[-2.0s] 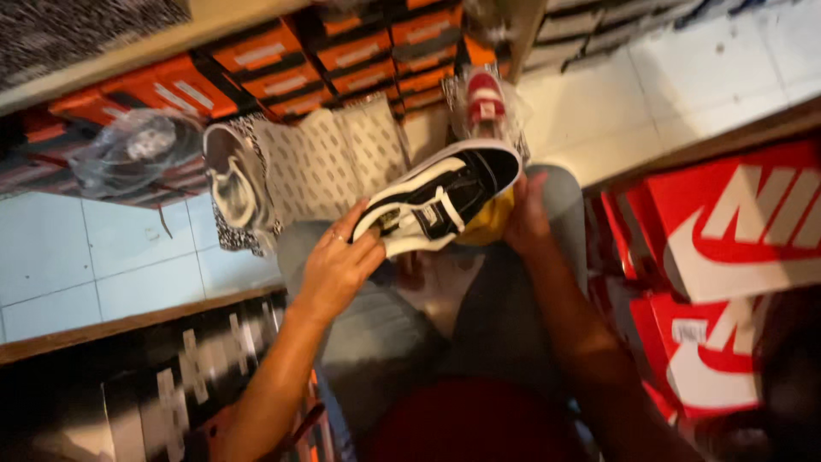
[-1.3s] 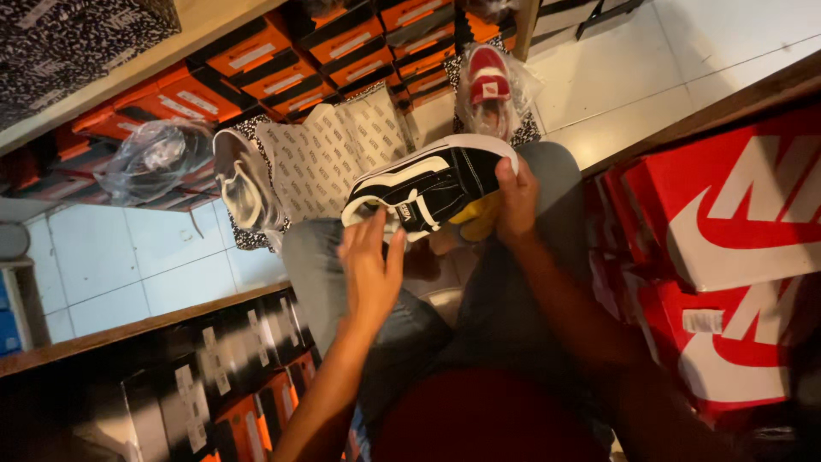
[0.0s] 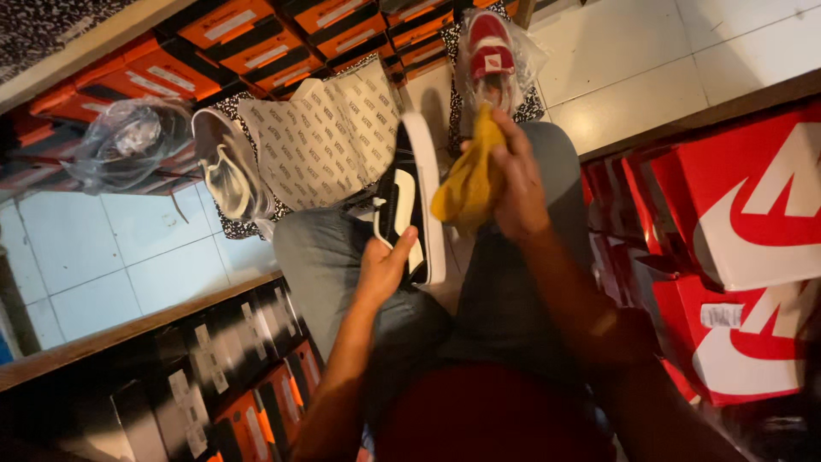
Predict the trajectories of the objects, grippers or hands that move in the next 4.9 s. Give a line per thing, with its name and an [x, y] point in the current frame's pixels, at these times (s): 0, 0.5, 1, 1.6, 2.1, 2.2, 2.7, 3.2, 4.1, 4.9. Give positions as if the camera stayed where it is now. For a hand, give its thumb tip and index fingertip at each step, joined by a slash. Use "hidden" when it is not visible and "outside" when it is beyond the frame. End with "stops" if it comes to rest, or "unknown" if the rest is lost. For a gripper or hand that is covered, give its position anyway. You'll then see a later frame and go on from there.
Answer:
black and white sneaker: [410, 203] [363, 175] [351, 179] [366, 184] [392, 180] [381, 178] [374, 184] [357, 181] [282, 179] [281, 190]
yellow cloth: [470, 177] [440, 226] [469, 236] [478, 223] [426, 134] [423, 156] [409, 158] [408, 190] [384, 234] [420, 238]
left hand: [415, 228]/[413, 257] [379, 225]/[384, 253] [372, 231]/[372, 277] [381, 236]/[382, 280] [438, 261]/[417, 290] [431, 255]/[414, 283] [412, 243]/[405, 267] [392, 239]/[398, 267] [328, 241]/[334, 245] [282, 221]/[295, 204]
right hand: [492, 159]/[493, 121] [459, 244]/[440, 214] [496, 214]/[480, 174] [527, 171]/[477, 178] [416, 180]/[423, 123] [423, 203]/[426, 170] [416, 204]/[409, 171] [413, 231]/[409, 218] [395, 264]/[388, 237] [431, 272]/[423, 253]

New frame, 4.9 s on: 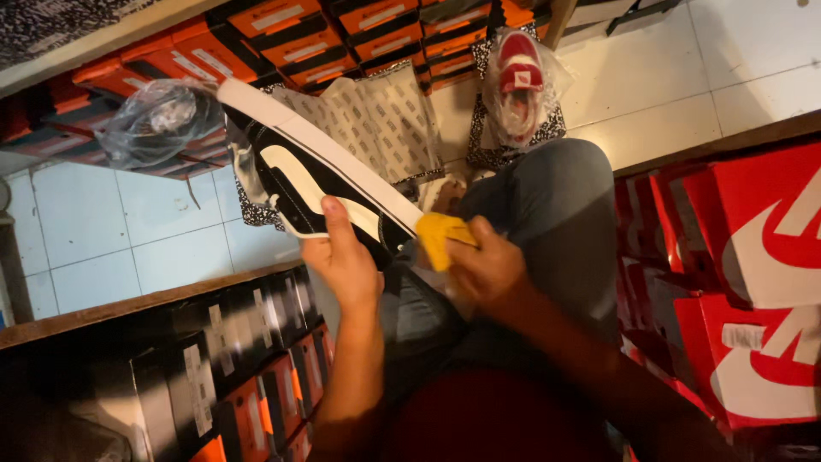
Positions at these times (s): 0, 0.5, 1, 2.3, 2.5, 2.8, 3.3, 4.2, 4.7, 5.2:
black and white sneaker: [321, 173] [335, 174] [381, 183] [315, 256] [311, 275] [304, 267] [311, 257] [322, 259] [332, 255] [323, 242]
yellow cloth: [443, 237] [425, 226] [450, 202] [339, 209] [325, 223] [355, 258] [323, 233] [339, 223] [345, 236] [363, 290]
left hand: [320, 203]/[332, 189] [327, 197]/[337, 186] [393, 203]/[400, 192] [342, 319]/[326, 263] [345, 296]/[340, 273] [277, 257]/[294, 246] [284, 251]/[305, 250] [291, 246]/[316, 259] [300, 245]/[330, 240] [286, 236]/[307, 230]
right hand: [450, 272]/[444, 253] [440, 256]/[428, 235] [453, 234]/[450, 210] [337, 231]/[334, 196] [322, 237]/[320, 228] [365, 284]/[360, 267] [327, 273]/[329, 249] [353, 267]/[345, 240] [365, 277]/[346, 253] [376, 307]/[364, 295]

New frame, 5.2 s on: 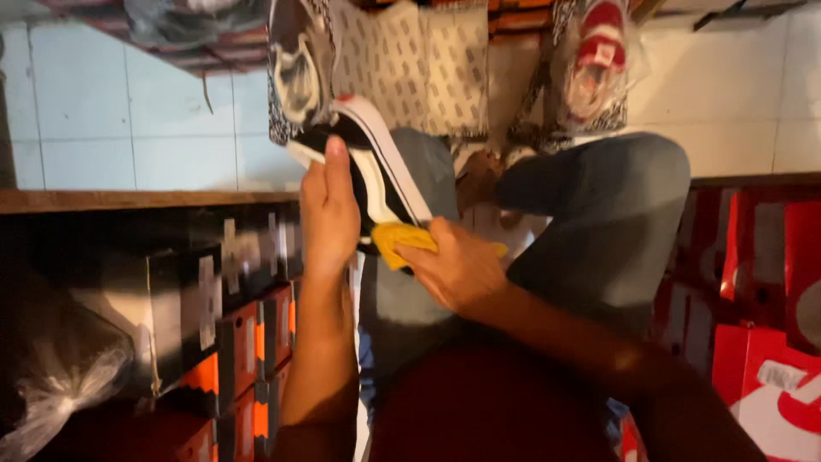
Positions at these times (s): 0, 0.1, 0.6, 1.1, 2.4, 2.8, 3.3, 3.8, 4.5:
black and white sneaker: [372, 182] [374, 189] [398, 181] [394, 183] [407, 219] [390, 224] [383, 223] [394, 226] [474, 213]
yellow cloth: [403, 243] [394, 211] [440, 224] [443, 242] [493, 146] [480, 217] [444, 176] [467, 213] [589, 132]
left hand: [340, 165]/[354, 165] [347, 165]/[360, 166] [395, 163]/[393, 168] [384, 153]/[368, 160] [408, 259]/[398, 220] [378, 251]/[375, 219] [394, 258]/[389, 229] [421, 252]/[402, 227] [434, 232]/[458, 216]
right hand: [413, 264]/[402, 249] [401, 243]/[398, 223] [444, 265]/[440, 248] [442, 278]/[438, 248] [496, 173]/[488, 159] [489, 248]/[474, 226] [441, 195]/[428, 179] [477, 180]/[467, 178] [567, 194]/[597, 123]

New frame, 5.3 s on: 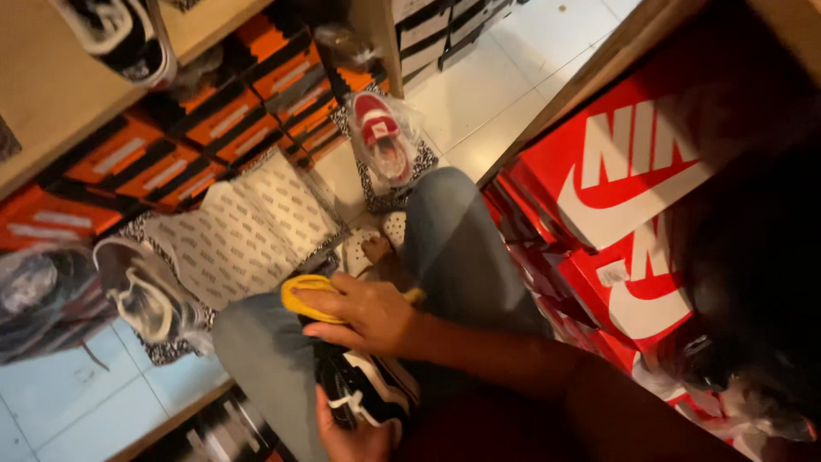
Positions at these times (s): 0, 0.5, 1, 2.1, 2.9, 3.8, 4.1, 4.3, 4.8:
black and white sneaker: [359, 372] [346, 448] [349, 445] [332, 428] [339, 448] [347, 399] [375, 359] [387, 361] [326, 359]
yellow cloth: [312, 296] [270, 389] [270, 376] [270, 363] [268, 409] [297, 341] [374, 277] [349, 307] [284, 311]
left hand: [322, 395]/[344, 367] outside/[311, 455] outside/[306, 441] [303, 458]/[306, 422] outside/[313, 429] [323, 426]/[335, 395] [351, 400]/[372, 362] [373, 380]/[397, 370] [299, 393]/[314, 369]
right hand: [312, 341]/[298, 301] [268, 434]/[276, 403] [273, 423]/[274, 390] [276, 412]/[280, 374] [276, 459]/[272, 417] [309, 380]/[300, 345] [396, 313]/[377, 286] [361, 331]/[356, 322] [306, 341]/[294, 329]

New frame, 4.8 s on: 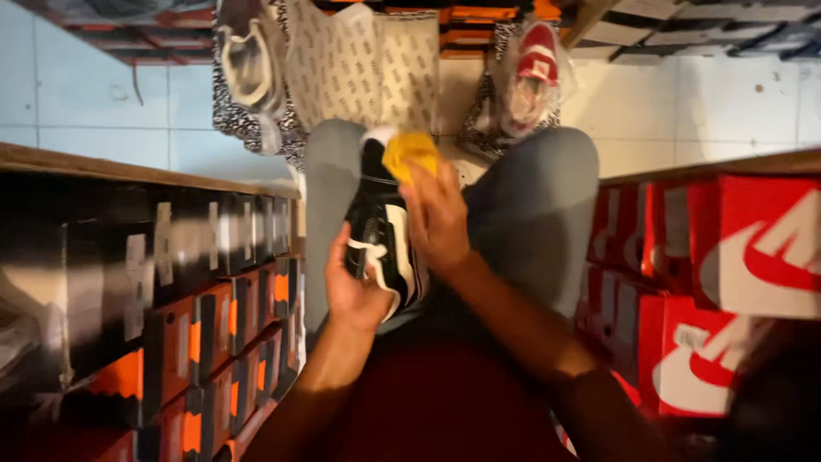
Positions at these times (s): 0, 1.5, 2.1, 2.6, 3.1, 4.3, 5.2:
black and white sneaker: [385, 228] [425, 203] [432, 209] [435, 189] [517, 241] [508, 200] [503, 219]
yellow cloth: [412, 157] [530, 204] [585, 157] [523, 161] [641, 198] [552, 196] [522, 222]
left hand: [344, 239]/[368, 229] [391, 226]/[404, 225] [474, 240]/[480, 215] [507, 224]/[487, 218] [542, 274]/[571, 251] [513, 258]/[511, 159] [468, 262]/[472, 185]
right hand: [410, 197]/[408, 178] [541, 218]/[536, 201] [574, 175]/[567, 175] [525, 193]/[520, 185] [636, 194]/[629, 180] [542, 228]/[536, 217] [504, 243]/[509, 234]

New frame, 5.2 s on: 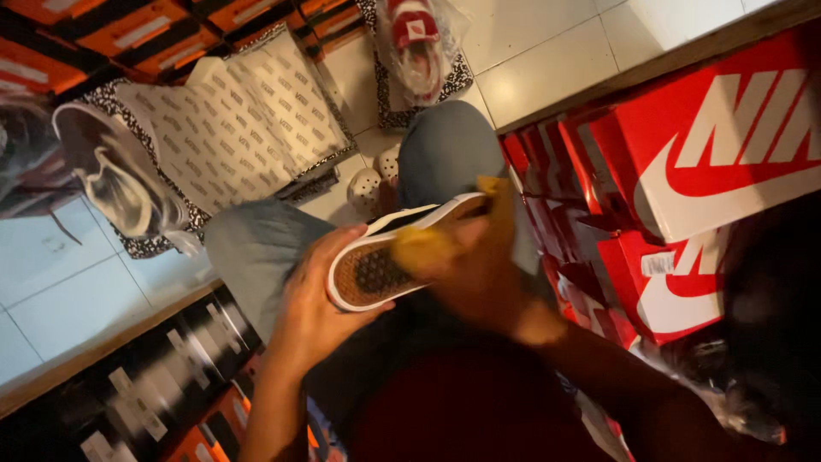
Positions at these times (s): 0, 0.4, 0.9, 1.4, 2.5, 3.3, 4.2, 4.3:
black and white sneaker: [410, 254] [411, 257] [417, 260] [415, 269] [350, 258] [341, 243] [305, 187] [316, 183]
yellow cloth: [430, 249] [446, 239] [512, 251] [442, 249] [355, 234] [459, 146] [370, 208] [378, 177]
left hand: [398, 312]/[362, 241] [396, 311]/[353, 247] [407, 318]/[358, 257] [405, 330]/[355, 265] [275, 263]/[277, 235] [208, 264]/[257, 237] [329, 256]/[353, 249] [338, 258]/[360, 252]
right hand: [421, 280]/[422, 268] [414, 280]/[406, 262] [489, 226]/[488, 197] [443, 319]/[423, 276] [381, 268]/[353, 259] [465, 176]/[452, 165] [375, 245]/[363, 228] [389, 221]/[378, 202]

